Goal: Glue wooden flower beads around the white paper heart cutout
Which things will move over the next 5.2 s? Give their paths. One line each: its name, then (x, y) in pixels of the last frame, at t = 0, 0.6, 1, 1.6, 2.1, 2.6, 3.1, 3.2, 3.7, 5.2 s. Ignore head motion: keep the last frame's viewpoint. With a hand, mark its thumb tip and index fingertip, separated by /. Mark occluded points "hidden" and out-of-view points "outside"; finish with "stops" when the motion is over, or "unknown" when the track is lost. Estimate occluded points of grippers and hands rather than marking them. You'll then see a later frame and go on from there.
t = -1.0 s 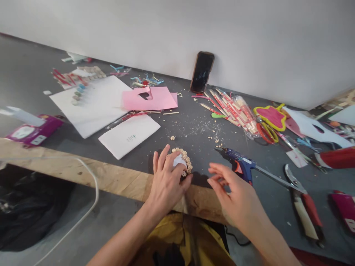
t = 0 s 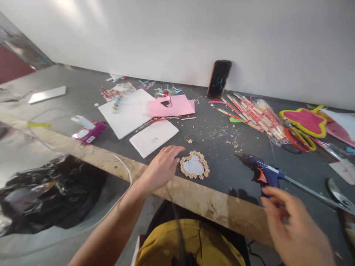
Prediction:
white paper heart with bead border: (194, 166) (193, 165) (194, 165) (201, 165) (202, 167) (202, 169) (201, 167) (201, 167) (200, 166) (193, 163)
left hand: (175, 158)/(184, 149) (178, 159)/(188, 150) (178, 157)/(188, 150) (203, 174)/(209, 158) (203, 173)/(210, 154) (202, 173)/(208, 153) (200, 172)/(205, 152) (200, 171)/(204, 152) (201, 171)/(204, 153) (178, 155)/(189, 149)
right hand: (255, 199)/(259, 186) (205, 182)/(207, 168) (204, 179)/(205, 167) (220, 176)/(213, 168) (215, 174)/(209, 169) (213, 172)/(209, 169) (213, 171)/(209, 169) (213, 171)/(209, 169) (213, 172)/(209, 168) (213, 178)/(211, 169)

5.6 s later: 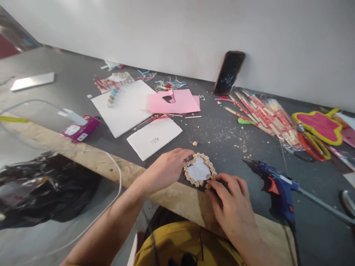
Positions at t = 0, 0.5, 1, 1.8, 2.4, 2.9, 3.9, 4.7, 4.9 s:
white paper heart with bead border: (199, 170) (201, 172) (204, 175) (205, 173) (202, 169) (203, 167) (210, 174) (208, 170) (209, 169)
left hand: (182, 160)/(195, 154) (183, 163)/(196, 159) (187, 172)/(199, 166) (190, 182)/(199, 167) (185, 177)/(197, 168) (189, 177)/(198, 169) (195, 180)/(202, 174) stops
right hand: (212, 189)/(208, 182) (218, 192)/(216, 183) (206, 193)/(205, 185) (202, 191)/(202, 187) (196, 186)/(198, 180) (199, 182)/(198, 179) (218, 192)/(218, 181) (206, 185)/(204, 182) (206, 185)/(204, 183)

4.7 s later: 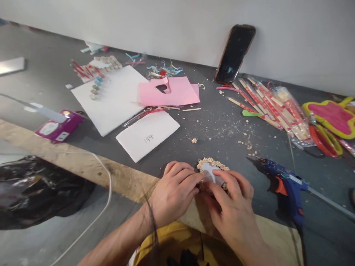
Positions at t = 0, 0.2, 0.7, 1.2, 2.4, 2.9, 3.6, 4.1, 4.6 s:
white paper heart with bead border: (211, 171) (211, 171) (212, 172) (212, 172) (215, 178) stops
blue hot glue gun: (288, 182) (288, 182) (288, 182) (288, 182) (288, 183) outside (310, 220) (312, 224) (317, 228)
left hand: (197, 185)/(205, 177) (195, 183)/(205, 177) (193, 180)/(200, 178) (196, 179)/(199, 177) (199, 188)/(204, 186) (194, 176)/(205, 172) (205, 195)/(211, 164) (207, 191)/(213, 161) (209, 188)/(215, 159)
right hand: (208, 189)/(206, 185) (208, 189)/(206, 186) (209, 189)/(208, 186) (209, 190)/(208, 186) (280, 210)/(294, 206) (351, 224)/(331, 222) (284, 225)/(278, 220) (284, 230)/(277, 231) (288, 233)/(282, 239)

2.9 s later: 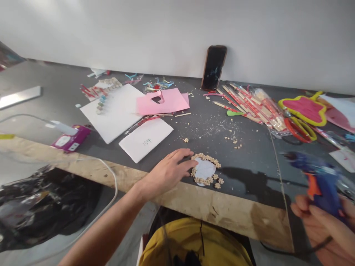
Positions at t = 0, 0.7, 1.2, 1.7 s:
blue hot glue gun: (321, 177) (283, 192) (283, 194) (286, 196)
left hand: (187, 169)/(196, 164) (197, 184)/(199, 156) (199, 181)/(201, 154) (201, 179)/(202, 152)
right hand: (315, 191)/(302, 193) (263, 200)/(262, 199) (263, 203)/(261, 207) (266, 206)/(264, 213)

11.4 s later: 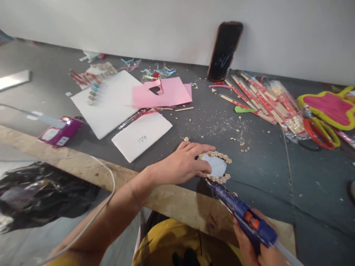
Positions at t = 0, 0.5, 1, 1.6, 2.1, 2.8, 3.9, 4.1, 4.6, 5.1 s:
blue hot glue gun: (247, 217) (268, 198) (291, 176) stops

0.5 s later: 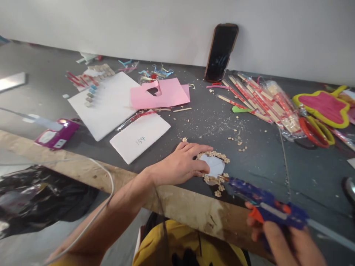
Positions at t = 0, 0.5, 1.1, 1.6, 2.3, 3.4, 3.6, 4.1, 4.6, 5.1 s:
blue hot glue gun: (265, 196) (287, 174) stops
left hand: (202, 169)/(205, 173) (201, 169)/(205, 173) (204, 171)/(208, 172) (203, 168)/(206, 173) (204, 170)/(208, 173) (205, 170)/(207, 173) (204, 170)/(208, 173) (205, 171)/(206, 173) (205, 170)/(206, 173) (203, 177)/(214, 171)

